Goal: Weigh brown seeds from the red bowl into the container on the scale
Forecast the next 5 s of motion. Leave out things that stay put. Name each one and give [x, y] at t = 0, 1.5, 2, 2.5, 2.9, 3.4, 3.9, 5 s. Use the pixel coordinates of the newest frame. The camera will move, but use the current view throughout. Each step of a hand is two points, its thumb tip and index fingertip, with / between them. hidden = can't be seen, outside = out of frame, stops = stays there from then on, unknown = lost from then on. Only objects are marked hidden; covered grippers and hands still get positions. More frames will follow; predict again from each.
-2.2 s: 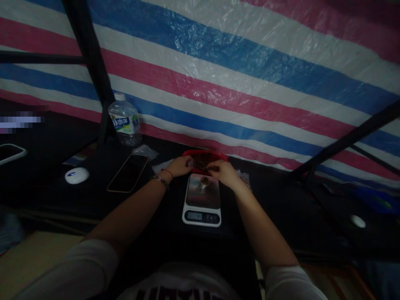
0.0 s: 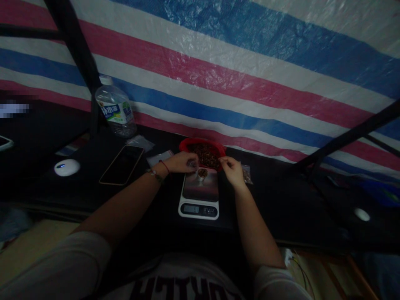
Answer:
small clear plastic cup: [202, 174] [205, 165] [203, 153] [199, 150] [202, 153] [203, 179] stops
small clear zip bag: [193, 163] [190, 153] [193, 156] [192, 156] [192, 155] [179, 153] [192, 158] [201, 155]
left hand: [196, 168]/[197, 166] [197, 159]/[195, 151] [199, 162]/[196, 154] [199, 161]/[198, 153] [198, 159]/[196, 152] [186, 141]/[185, 133] [198, 147]/[206, 141] [202, 161]/[202, 153]
right hand: [221, 160]/[218, 161] [203, 171]/[203, 160] [201, 159]/[199, 148] [198, 156]/[194, 141] [204, 158]/[199, 146] [205, 185]/[202, 171] [202, 150]/[200, 150] [204, 155]/[203, 152]

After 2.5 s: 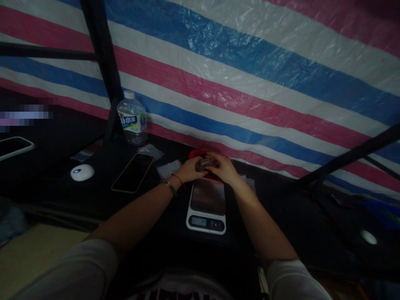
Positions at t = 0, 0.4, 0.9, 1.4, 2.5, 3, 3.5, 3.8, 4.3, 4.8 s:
small clear plastic cup: [208, 163] [211, 165] [211, 191] stops
small clear zip bag: [201, 167] [200, 166] [189, 164] [203, 170] [210, 167] stops
left hand: [207, 173]/[206, 164] [206, 171]/[204, 163] [197, 153]/[196, 145] [209, 160]/[216, 154] [210, 172]/[210, 165] [210, 173]/[211, 163] [208, 163]/[209, 162] [207, 162]/[206, 163] stops
right hand: [207, 168]/[204, 153] [213, 170]/[208, 159] [213, 197]/[211, 183] [212, 163]/[211, 163] [213, 167]/[211, 164] [214, 167]/[212, 166] [215, 166]/[213, 165] [217, 165]/[215, 166] stops

